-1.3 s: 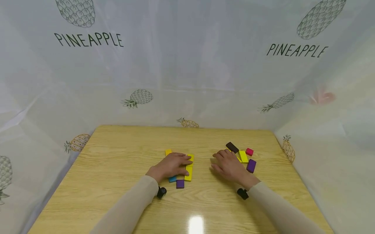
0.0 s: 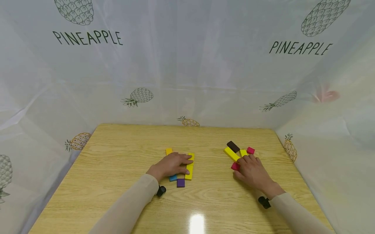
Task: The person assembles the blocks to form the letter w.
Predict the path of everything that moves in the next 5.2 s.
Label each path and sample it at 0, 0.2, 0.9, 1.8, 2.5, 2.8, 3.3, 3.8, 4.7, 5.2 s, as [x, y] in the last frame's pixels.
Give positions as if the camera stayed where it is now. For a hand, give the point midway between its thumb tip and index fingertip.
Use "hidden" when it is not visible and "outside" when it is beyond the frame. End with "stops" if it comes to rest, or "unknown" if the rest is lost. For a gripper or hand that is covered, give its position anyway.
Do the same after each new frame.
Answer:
small red square block: [235, 166] [235, 166] [235, 166] [208, 156] [197, 152] stops
right hand: [239, 170] [240, 171] [240, 170] [212, 158] [201, 154] [200, 154] [200, 154] [200, 153] [201, 153] [206, 152]

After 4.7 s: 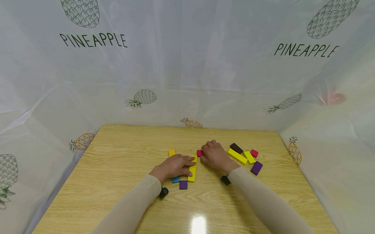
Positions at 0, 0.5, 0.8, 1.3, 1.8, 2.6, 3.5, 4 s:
long yellow block: [237, 157] [237, 157] [237, 157] [237, 157] [237, 157] [236, 157] [228, 159] [228, 159]
right hand: [203, 155] [208, 153] [215, 154] [233, 151] [242, 149] [246, 153] [241, 153] [237, 153]

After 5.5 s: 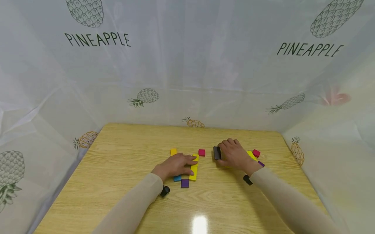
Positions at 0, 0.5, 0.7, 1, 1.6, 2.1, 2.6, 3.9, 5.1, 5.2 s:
dark brown rectangular block: [217, 153] [210, 162] stops
right hand: [220, 156] [213, 163] [213, 164] [212, 164] [212, 163] [212, 163] [211, 163] [241, 159] [263, 170] [263, 171]

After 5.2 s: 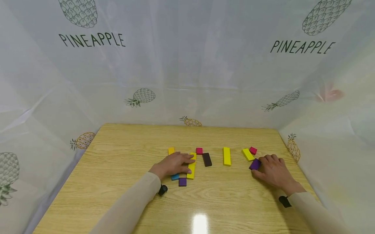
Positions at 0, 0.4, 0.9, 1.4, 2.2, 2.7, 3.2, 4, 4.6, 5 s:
purple rectangular block: [255, 165] [256, 164] [240, 166] [222, 171] [214, 175] [211, 174] stops
right hand: [260, 168] [260, 167] [244, 169] [225, 174] [216, 177] [214, 177] [213, 176] [213, 176] [214, 175] [218, 174]

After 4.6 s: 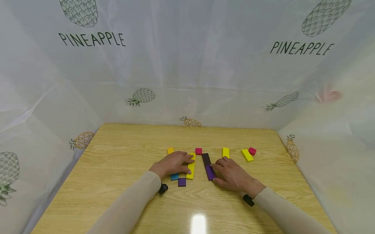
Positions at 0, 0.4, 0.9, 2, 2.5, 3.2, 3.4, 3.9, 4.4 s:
left hand: [194, 168] [195, 168] [202, 167] [211, 175] unknown
right hand: [214, 175] [217, 175] [220, 173] [232, 170] [249, 158] [259, 152] stops

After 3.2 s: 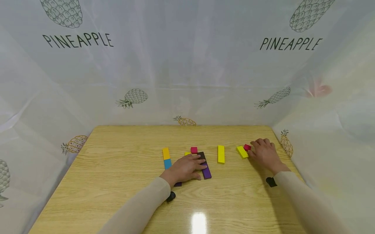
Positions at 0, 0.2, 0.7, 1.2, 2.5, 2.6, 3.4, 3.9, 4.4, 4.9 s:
small red square block: [247, 148] [247, 147] [247, 148] [248, 146] [231, 158] [228, 163] [216, 179] stops
right hand: [253, 149] [253, 150] [252, 152] [253, 150] [237, 161] [233, 166] [220, 182] stops

